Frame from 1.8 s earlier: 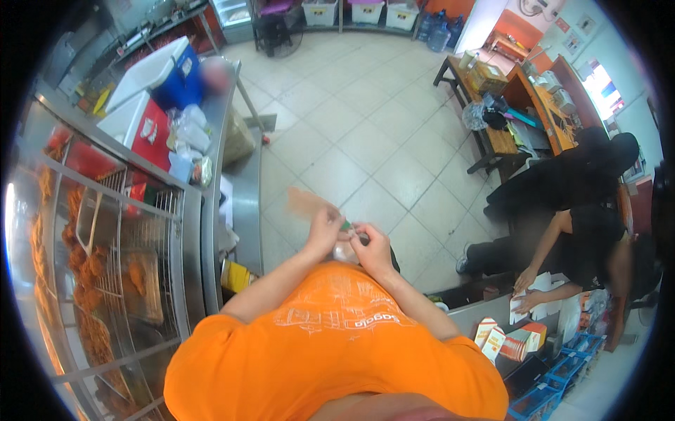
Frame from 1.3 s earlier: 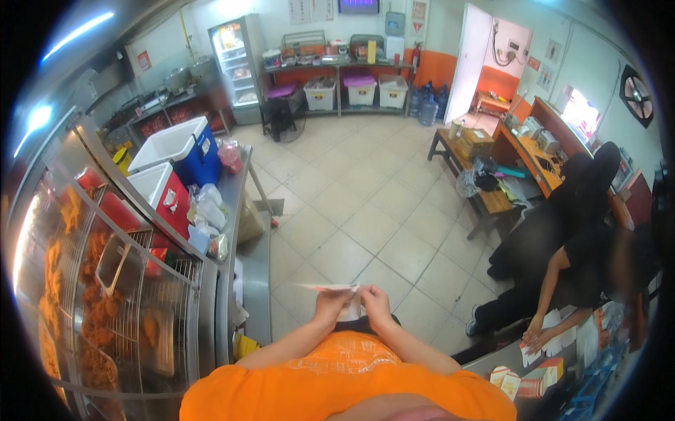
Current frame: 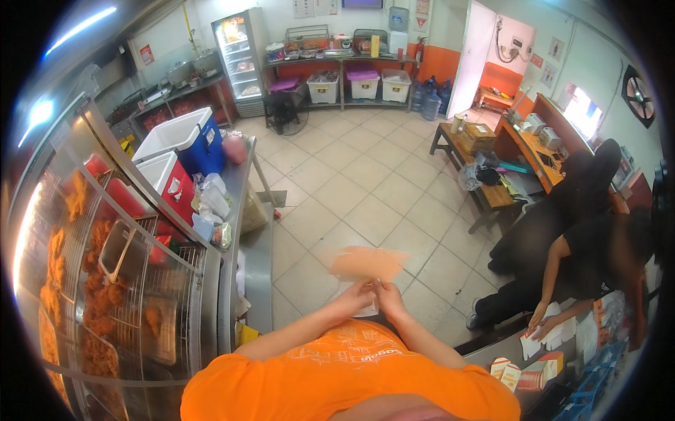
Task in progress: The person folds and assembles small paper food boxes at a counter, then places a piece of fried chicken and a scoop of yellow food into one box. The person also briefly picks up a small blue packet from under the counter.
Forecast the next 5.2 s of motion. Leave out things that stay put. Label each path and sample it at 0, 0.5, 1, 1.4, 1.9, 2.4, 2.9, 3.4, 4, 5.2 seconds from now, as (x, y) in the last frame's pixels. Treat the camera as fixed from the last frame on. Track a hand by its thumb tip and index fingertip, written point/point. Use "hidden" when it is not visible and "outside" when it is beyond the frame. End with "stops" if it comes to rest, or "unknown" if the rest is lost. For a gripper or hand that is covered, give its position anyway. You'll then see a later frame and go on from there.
paper food box with orange, green and yellow print: (364, 276) (360, 283) (351, 291) (346, 295) (360, 280) (369, 274) (371, 260) (373, 259) (374, 268) (355, 256)
left hand: (375, 295)/(379, 282) (344, 269)/(338, 259) (344, 265)/(345, 262) (342, 265)/(347, 266) (345, 266)/(350, 256) (344, 265)/(348, 258) (350, 261)/(348, 251) (346, 258)/(348, 249) (346, 259)/(350, 253) (344, 266)/(331, 242)
right hand: (374, 283)/(366, 286) (362, 294)/(363, 296) (369, 260)/(362, 252) (369, 273)/(362, 262) (370, 245)/(375, 236) (369, 252)/(368, 247) (359, 252)/(357, 247) (363, 253)/(364, 247) (360, 259)/(358, 251) (351, 277)/(342, 262)

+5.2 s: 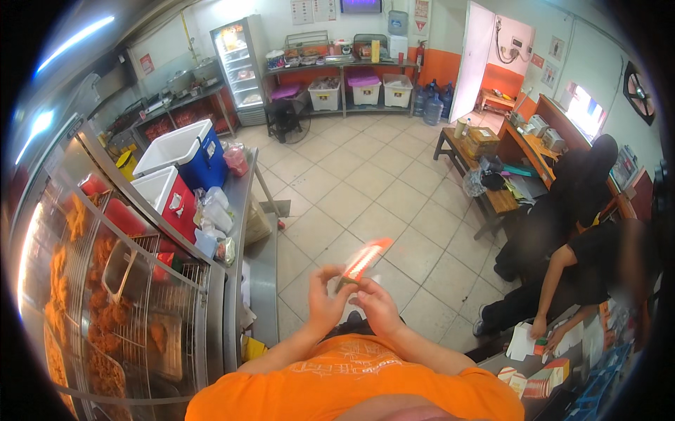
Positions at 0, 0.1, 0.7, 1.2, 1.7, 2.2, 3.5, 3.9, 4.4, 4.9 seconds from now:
paper food box with orange, green and yellow print: (361, 272) (359, 271) (362, 296) (362, 301) (363, 307) (335, 282) (335, 285) (334, 285) (341, 262) (368, 288)
left hand: (350, 282)/(337, 259) (349, 283)/(335, 254) (339, 274)/(329, 251) (355, 280)/(359, 257) (352, 280)/(354, 269) (345, 274)/(340, 261) (350, 283)/(350, 276) (349, 288)/(351, 281) (338, 275)/(338, 263) (335, 283)/(335, 270)
right hand: (357, 294)/(348, 278) (359, 295)/(351, 280) (392, 269)/(386, 269) (388, 269)/(381, 273) (387, 274)/(383, 277) (355, 296)/(351, 290) (363, 284)/(360, 279) (360, 291)/(359, 282) (357, 292)/(359, 270) (390, 274)/(385, 268)

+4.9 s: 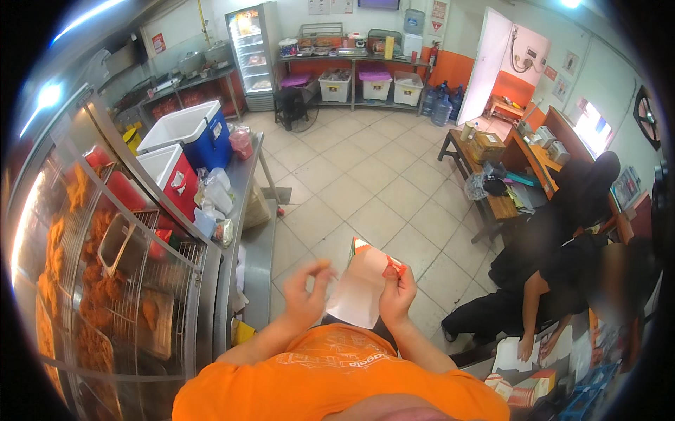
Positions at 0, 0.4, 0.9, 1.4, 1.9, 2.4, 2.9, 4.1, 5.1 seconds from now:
paper food box with orange, green and yellow print: (363, 282) (340, 269) (381, 262) (441, 250) (439, 283) (430, 393) outside outside (473, 404)
stack of folded paper food boxes: (498, 387) (498, 387) (498, 387) (498, 387) (498, 387) (498, 387) (496, 407) (486, 400) (477, 395)
left hand: (330, 274)/(331, 261) (312, 267)/(322, 269) (368, 267)/(368, 265) (424, 246)/(429, 248) (443, 245)/(437, 259) (451, 356)/(450, 358) (472, 412)/(488, 418) (478, 417)/(491, 410) (462, 382)/(468, 394)
right hand: (385, 270)/(381, 263) (349, 279)/(342, 267) (391, 273)/(381, 273) (441, 260)/(444, 253) (417, 281)/(439, 287) (419, 384)/(424, 404) outside outside (446, 408)/(455, 417)

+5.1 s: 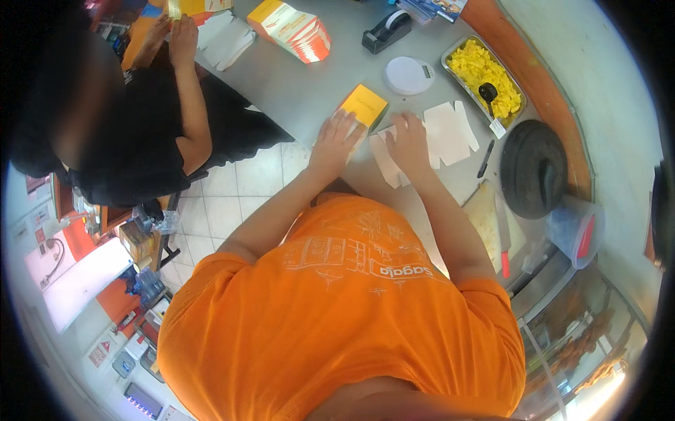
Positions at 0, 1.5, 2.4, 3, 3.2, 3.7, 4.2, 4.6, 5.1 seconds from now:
paper food box with orange, green and yellow print: (360, 109) (369, 87) stops
stack of folded paper food boxes: (348, 123) (357, 102) stops
flat white unfolded box blank: (425, 142) (420, 149) (406, 164) (409, 176) (412, 170) (444, 196) (447, 193) (450, 192) (453, 189)
clear plastic bag: (534, 259) (534, 259) (534, 259) (534, 256) (535, 255) (474, 350) (396, 419) outside outside
left hand: (344, 148)/(352, 127) (380, 133)/(373, 119) (373, 170)/(347, 152) (381, 195)/(390, 178) (379, 193)/(389, 173) (457, 212)/(477, 205) outside outside (516, 406)/(531, 414)
right hand: (385, 140)/(390, 119) (453, 221)/(454, 213) (459, 239)/(457, 233) (517, 242)/(528, 247) (515, 246)/(522, 248) (417, 290)/(425, 294) (391, 406)/(392, 409) outside outside

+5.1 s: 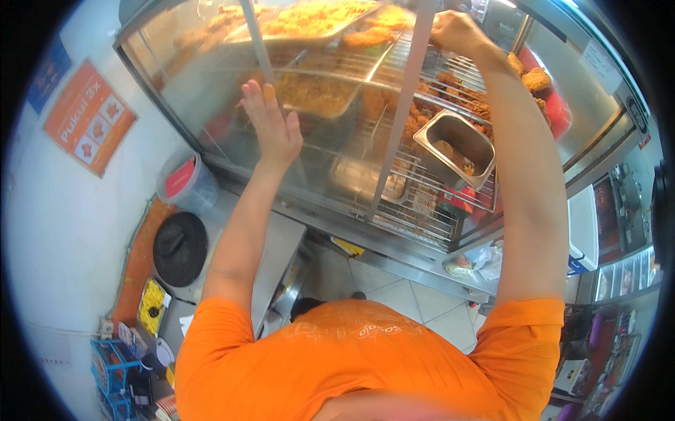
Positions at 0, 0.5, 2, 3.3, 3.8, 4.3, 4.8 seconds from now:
clear plastic bag: (451, 21) (494, 164) hidden hidden hidden hidden (221, 235)
piece of fried chicken: (413, 23) (481, 221) (228, 285) stops
knife with red handle: (230, 256) (230, 256) (244, 273) (240, 286) (242, 290) (225, 246) (223, 258)
left hand: (296, 113)/(267, 84) (391, 177)/(390, 149) (215, 264)/(208, 259) (216, 273)/(209, 268) (207, 289)/(196, 284) (276, 356)/(265, 355) (378, 345)/(366, 353)
right hand: (425, 41)/(432, 34) (511, 195)/(511, 159) (252, 269)/(263, 264) (252, 281)/(267, 281) (251, 278)/(267, 276) (236, 243)/(228, 229) (387, 309)/(374, 308)

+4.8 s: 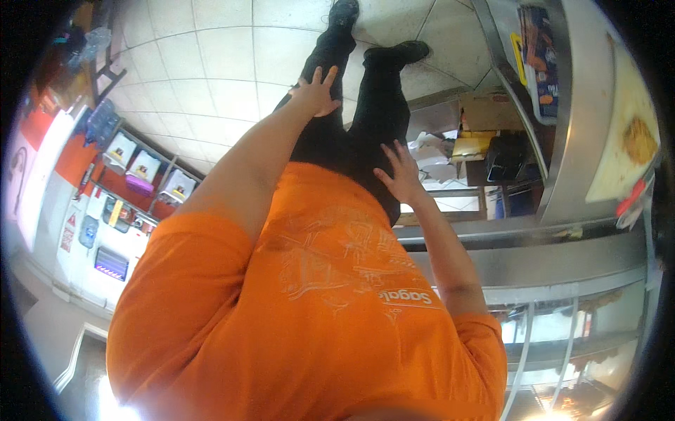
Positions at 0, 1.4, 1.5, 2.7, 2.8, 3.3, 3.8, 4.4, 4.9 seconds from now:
flat blue-purple printed carton: (541, 61) (566, 65) (566, 66) hidden hidden (408, 142) (383, 176) hidden hidden
left hand: (339, 100)/(333, 67) (380, 73)/(396, 53) (408, 74)/(426, 55) (523, 42)/(543, 34) (524, 42)/(543, 33) (395, 116)/(412, 80) (408, 84)/(439, 38) unknown
right hand: (384, 162)/(396, 139) (566, 94)/(562, 89) (563, 94)/(559, 88) (545, 106)/(542, 102) (543, 115)/(541, 111) (431, 158)/(428, 146) (395, 236)/(420, 211) (621, 261)/(642, 240) unknown

